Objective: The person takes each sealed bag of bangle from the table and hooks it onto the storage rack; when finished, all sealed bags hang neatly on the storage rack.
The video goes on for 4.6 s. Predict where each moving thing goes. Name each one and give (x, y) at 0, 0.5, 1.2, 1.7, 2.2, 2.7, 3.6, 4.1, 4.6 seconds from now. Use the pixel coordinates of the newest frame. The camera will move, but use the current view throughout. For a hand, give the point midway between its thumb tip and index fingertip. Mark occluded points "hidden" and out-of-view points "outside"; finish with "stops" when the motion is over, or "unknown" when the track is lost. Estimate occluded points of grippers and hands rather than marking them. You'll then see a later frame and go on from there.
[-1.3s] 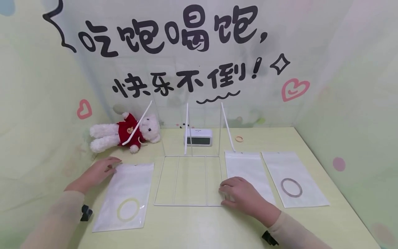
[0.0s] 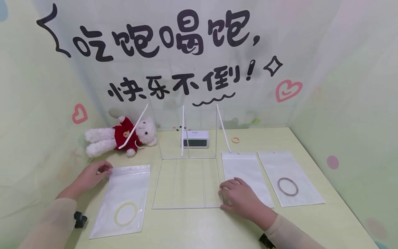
sealed bag with yellow bangle: (122, 200) (123, 200) (127, 190) (133, 182) (127, 180) (120, 168) (135, 155) (140, 147) (140, 145)
left hand: (112, 172) (109, 168) (107, 158) (102, 156) (95, 153) (85, 144) (101, 134) (108, 127) (103, 136)

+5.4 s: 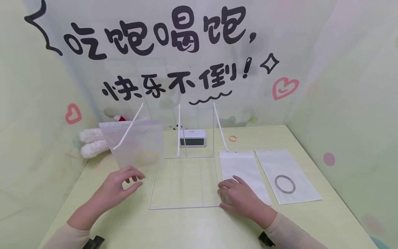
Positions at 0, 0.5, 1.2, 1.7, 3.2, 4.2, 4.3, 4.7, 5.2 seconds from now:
left hand: (141, 183) (151, 202) stops
right hand: (221, 200) (221, 199) (223, 196) (240, 170) (252, 153) (252, 156) (252, 156) (255, 153) (253, 151)

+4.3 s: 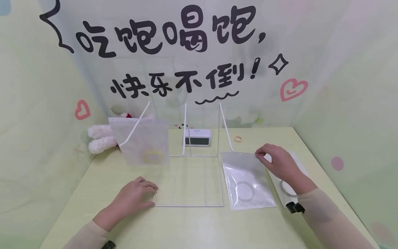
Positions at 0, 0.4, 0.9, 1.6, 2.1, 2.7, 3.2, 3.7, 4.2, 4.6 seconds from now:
sealed bag with white bangle: (246, 180) (245, 179) (243, 177) (227, 173) (218, 177) (202, 168) (202, 169) (196, 156) (188, 152) (189, 154)
right hand: (258, 157) (261, 155) (259, 152) (245, 156) (227, 155) (211, 148) (208, 141) (208, 132) (217, 128) (245, 131)

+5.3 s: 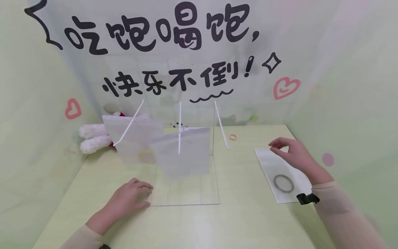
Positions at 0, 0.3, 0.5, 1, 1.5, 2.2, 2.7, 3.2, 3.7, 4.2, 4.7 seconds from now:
sealed bag with brown bangle: (285, 175) (285, 175) (285, 175) (285, 175) (293, 175) (292, 177) (293, 177) (304, 176) hidden (293, 169) (251, 165)
right hand: (273, 148) (278, 151) (282, 153) (286, 153) (286, 151) (286, 151) (290, 151) (291, 149) (287, 146) (280, 147) (267, 149)

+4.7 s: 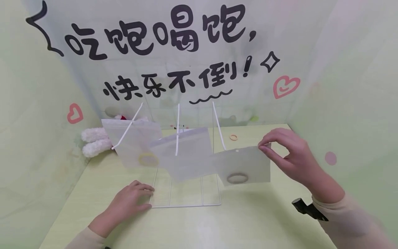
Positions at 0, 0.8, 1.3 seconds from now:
right hand: (263, 149) (257, 147) (250, 139)

